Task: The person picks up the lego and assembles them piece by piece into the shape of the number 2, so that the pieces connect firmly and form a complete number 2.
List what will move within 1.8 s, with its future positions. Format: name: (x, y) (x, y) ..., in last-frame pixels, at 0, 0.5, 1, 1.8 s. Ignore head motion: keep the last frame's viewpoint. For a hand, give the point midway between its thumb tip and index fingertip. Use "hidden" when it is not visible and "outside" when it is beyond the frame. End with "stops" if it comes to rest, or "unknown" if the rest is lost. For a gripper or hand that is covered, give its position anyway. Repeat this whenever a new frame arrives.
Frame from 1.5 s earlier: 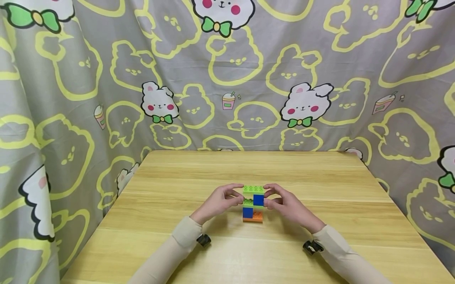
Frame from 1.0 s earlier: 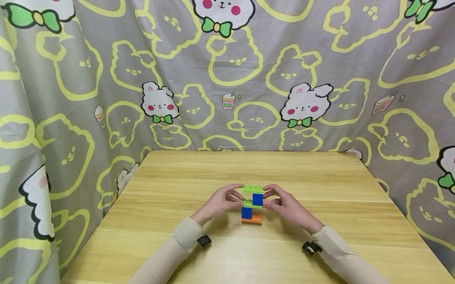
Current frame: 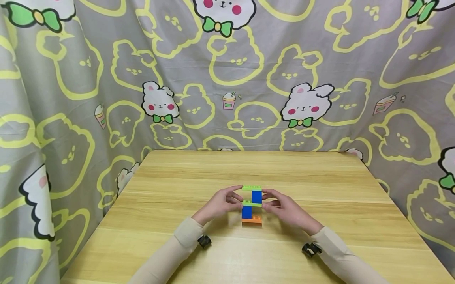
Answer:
right hand: (263, 199) (262, 200) (260, 204) (260, 208)

